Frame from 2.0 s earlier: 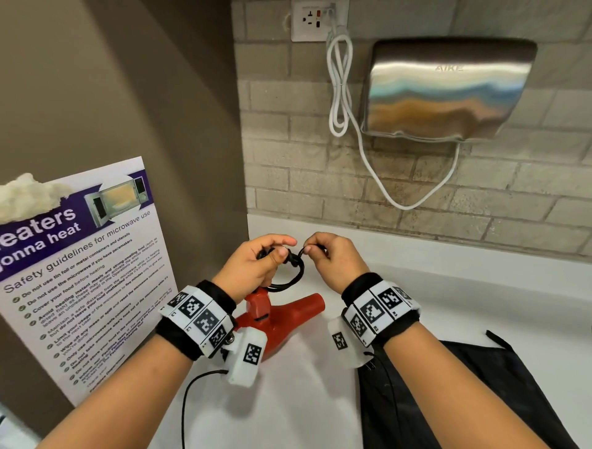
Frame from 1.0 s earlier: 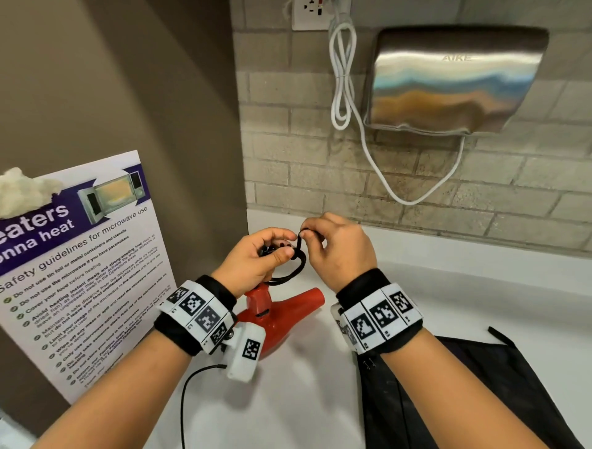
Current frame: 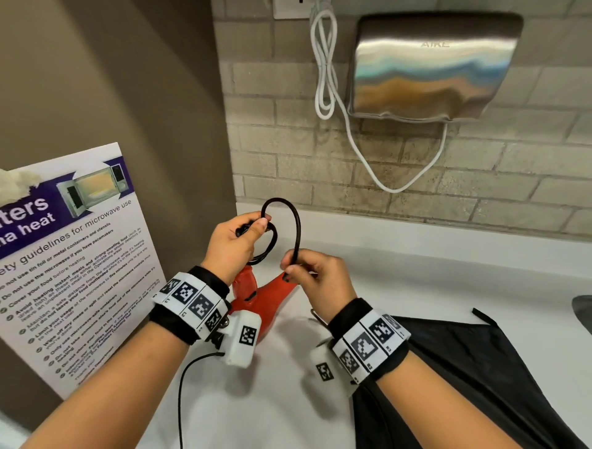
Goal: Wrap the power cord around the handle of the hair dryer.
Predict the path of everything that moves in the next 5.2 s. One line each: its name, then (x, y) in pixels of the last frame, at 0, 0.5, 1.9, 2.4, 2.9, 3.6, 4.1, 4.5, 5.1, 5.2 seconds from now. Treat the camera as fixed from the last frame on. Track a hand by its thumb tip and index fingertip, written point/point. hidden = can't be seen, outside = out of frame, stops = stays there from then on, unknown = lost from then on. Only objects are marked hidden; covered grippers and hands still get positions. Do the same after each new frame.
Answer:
red hair dryer: (262, 299) (262, 303) (269, 298) (268, 300) (266, 302) (269, 296) (261, 297) (254, 298) (246, 303) (244, 301)
black power cord: (276, 231) (276, 238) (285, 239) (283, 237) (285, 238) (286, 234) (276, 234) (276, 240) (255, 237) (252, 236)
left hand: (261, 218)/(269, 215) (261, 220)/(269, 216) (275, 225)/(282, 221) (279, 228)/(288, 223) (281, 232)/(289, 226) (271, 219)/(278, 215) (259, 215)/(270, 213) (262, 221)/(275, 218) (239, 217)/(250, 208) (237, 216)/(249, 207)
right hand: (288, 267)/(280, 266) (325, 320)/(333, 322) (305, 259)/(314, 255) (279, 249)/(294, 247) (276, 252)/(283, 239) (299, 290)/(301, 293) (281, 295)/(274, 277) (259, 273)/(252, 268) (292, 240)/(277, 237) (284, 227)/(270, 223)

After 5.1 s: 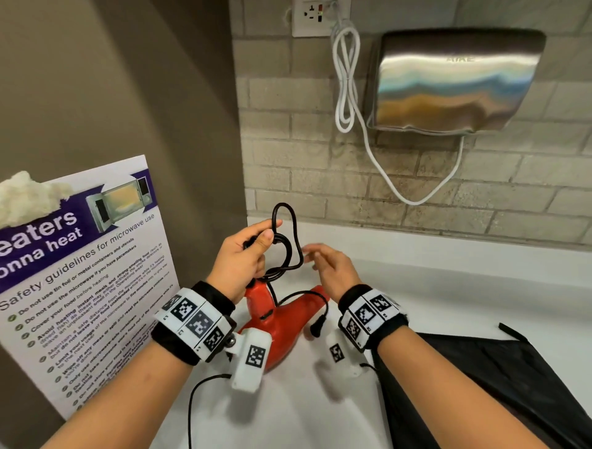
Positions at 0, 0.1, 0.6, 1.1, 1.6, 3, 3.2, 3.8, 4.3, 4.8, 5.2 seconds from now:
red hair dryer: (278, 322) (276, 320) (278, 324) (284, 328) (289, 327) (285, 327) (287, 331) (283, 326) (281, 323) (288, 321) (285, 321)
black power cord: (285, 252) (282, 250) (288, 251) (287, 260) (291, 263) (290, 260) (292, 259) (286, 250) (284, 253) (290, 250) (292, 250)
left hand: (269, 231)/(280, 222) (266, 230)/(279, 221) (271, 229)/(284, 223) (277, 237)/(292, 230) (284, 238)/(301, 236) (297, 252)/(300, 241) (300, 252)/(304, 234) (276, 235)/(280, 224) (272, 228)/(273, 218) (286, 229)/(288, 221) (284, 230)/(287, 222)
right hand: (318, 254)/(301, 252) (312, 241)/(298, 237) (282, 267)/(290, 253) (317, 270)/(312, 278) (307, 243)/(300, 242) (313, 217)/(311, 224) (310, 216)/(307, 225) (346, 283)/(335, 289) (336, 290)/(325, 299) (319, 339)/(323, 329) (335, 305)/(326, 301)

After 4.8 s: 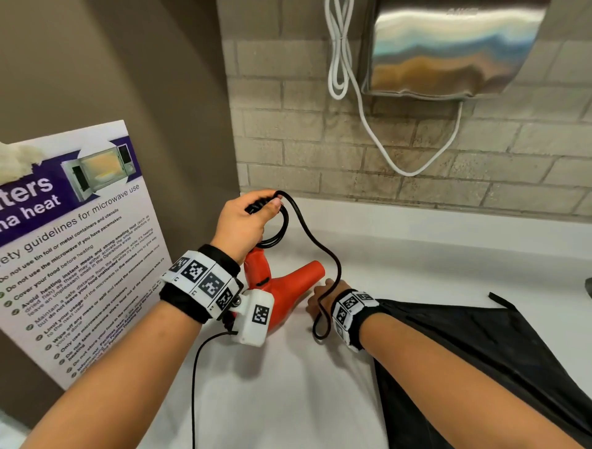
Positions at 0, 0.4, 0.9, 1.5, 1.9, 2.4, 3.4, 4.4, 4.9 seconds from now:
black power cord: (282, 222) (284, 222) (289, 220) (289, 227) (289, 228) (285, 231) (284, 232) (276, 239) (279, 237)
left hand: (276, 198)/(278, 191) (274, 199)/(277, 192) (270, 196)/(278, 192) (275, 196)/(282, 193) (282, 200)/(289, 195) (270, 199)/(274, 183) (274, 203)/(283, 192) (285, 215)/(292, 212) (295, 230)/(293, 220)
right hand: (312, 309)/(317, 301) (328, 277)/(319, 273) (299, 232)/(302, 231) (283, 233)/(284, 229) (283, 231)/(292, 233) (303, 239)/(303, 239) (281, 259)/(271, 244) (275, 236)/(280, 233) (304, 227)/(299, 233)

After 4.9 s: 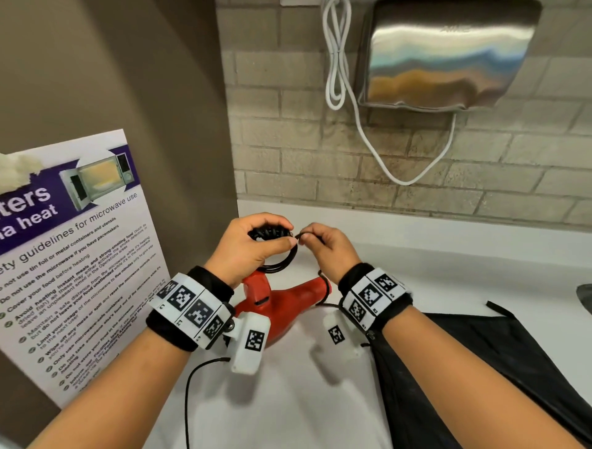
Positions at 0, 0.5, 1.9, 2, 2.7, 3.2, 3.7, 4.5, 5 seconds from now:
black power cord: (278, 246) (279, 241) (285, 235) (285, 233) (291, 249) (282, 250) (278, 244) (285, 244) (282, 238)
left hand: (293, 239)/(292, 229) (290, 232)/(294, 212) (280, 219)/(282, 211) (279, 217)/(280, 210) (285, 217)/(290, 210) (275, 215)/(283, 204) (270, 216)/(280, 209) (287, 219)/(297, 214) (286, 220)/(292, 200)
right hand: (302, 235)/(296, 242) (301, 205)/(297, 210) (355, 306)/(349, 309) (350, 289)/(345, 293) (293, 243)/(299, 245) (293, 258)/(286, 228) (317, 279)/(304, 266) (298, 231)/(287, 235) (288, 233)/(292, 235)

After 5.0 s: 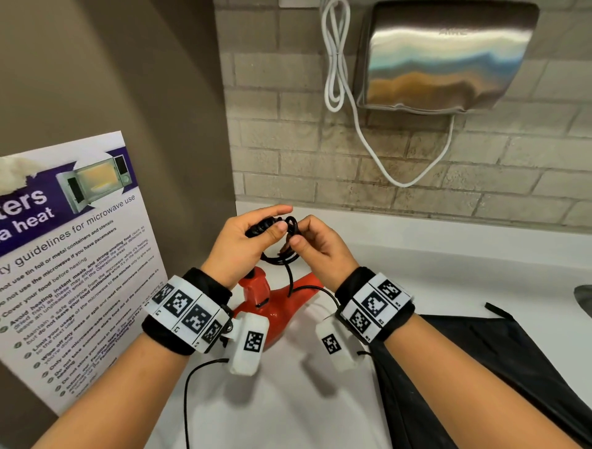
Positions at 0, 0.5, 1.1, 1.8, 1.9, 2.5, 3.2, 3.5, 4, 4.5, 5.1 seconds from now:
red hair dryer: (276, 304) (277, 311) (276, 309) (279, 320) (280, 318) (279, 309) (283, 303) (285, 302) (286, 308) (284, 307) (278, 304)
black power cord: (281, 241) (278, 244) (278, 241) (286, 250) (284, 248) (291, 237) (297, 235) (304, 235) (306, 241) (303, 242) (290, 244)
left hand: (286, 222)/(292, 203) (281, 223)/(291, 219) (283, 224)/(285, 213) (293, 233)/(300, 222) (289, 228)/(297, 222) (283, 217)/(287, 212) (290, 216)/(295, 206) (291, 213)/(298, 207) (296, 223)/(304, 215) (294, 220)/(297, 208) (282, 216)/(292, 205)
right hand: (288, 236)/(292, 238) (284, 239)/(292, 228) (296, 241)/(295, 254) (307, 201)/(306, 211) (307, 203)/(306, 214) (321, 327)/(317, 310) (325, 262)/(323, 260) (305, 239)/(313, 231) (296, 245)/(309, 230) (298, 259)/(295, 262) (299, 271)/(289, 250)

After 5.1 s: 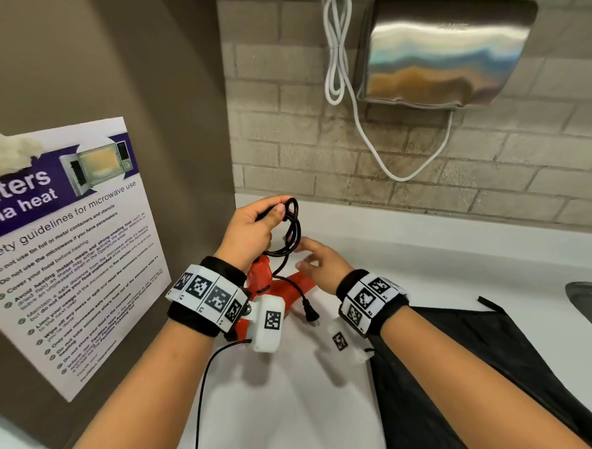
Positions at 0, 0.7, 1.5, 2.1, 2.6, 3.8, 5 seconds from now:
black power cord: (288, 232) (292, 236) (285, 234) (286, 236) (283, 223) (298, 222) (288, 235)
left hand: (280, 205)/(291, 194) (288, 211)/(299, 207) (300, 223)/(301, 214) (299, 223)/(305, 210) (278, 202)/(282, 195) (290, 201)/(297, 197) (288, 207)/(297, 197)
right hand: (296, 261)/(287, 240) (295, 240)/(282, 232) (310, 213)/(313, 228) (297, 199)/(297, 209) (327, 276)/(327, 280) (295, 227)/(300, 223) (294, 209)/(284, 216)

